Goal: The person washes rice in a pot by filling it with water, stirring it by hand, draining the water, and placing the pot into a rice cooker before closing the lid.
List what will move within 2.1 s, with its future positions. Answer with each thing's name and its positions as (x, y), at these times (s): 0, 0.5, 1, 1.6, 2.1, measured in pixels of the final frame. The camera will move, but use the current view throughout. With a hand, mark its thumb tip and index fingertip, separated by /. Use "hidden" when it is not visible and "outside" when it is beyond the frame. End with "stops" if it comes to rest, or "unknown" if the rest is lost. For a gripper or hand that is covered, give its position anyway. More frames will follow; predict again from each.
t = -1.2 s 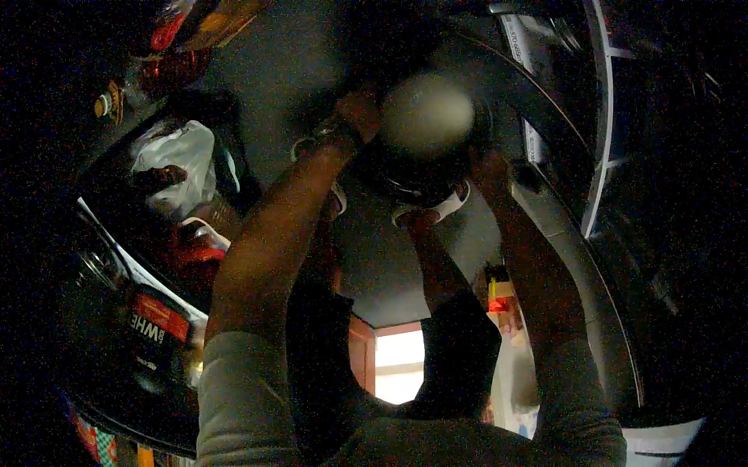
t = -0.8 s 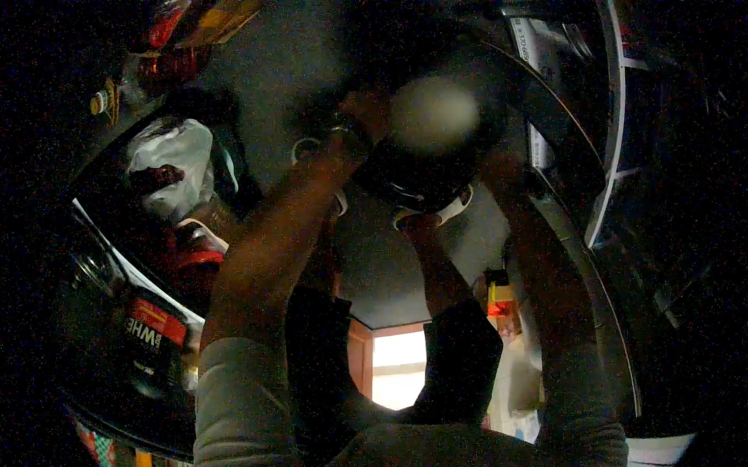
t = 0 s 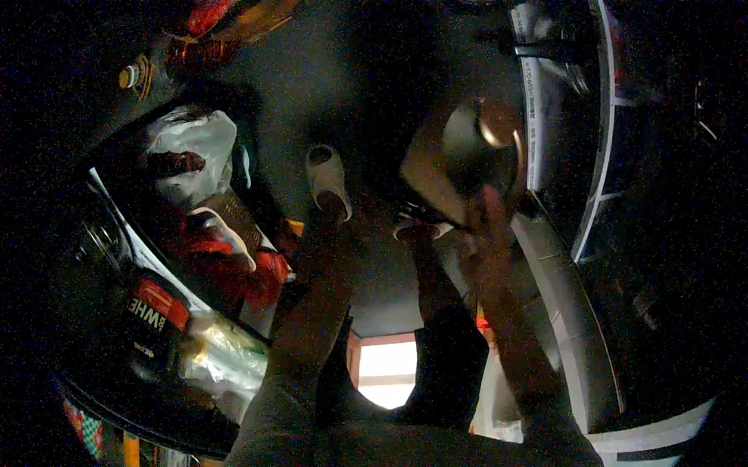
rose-gold and black rice cooker: (458, 166) (438, 146) (467, 148) (475, 166) (508, 296)
left hand: (391, 197)/(383, 187) (374, 195)/(371, 185) (428, 219)/(442, 185) (381, 369)/(438, 310) unknown
right hand: (465, 228)/(477, 196) (410, 219)/(424, 189) (448, 199)/(455, 190) (455, 185)/(461, 172) (518, 316)/(513, 310)

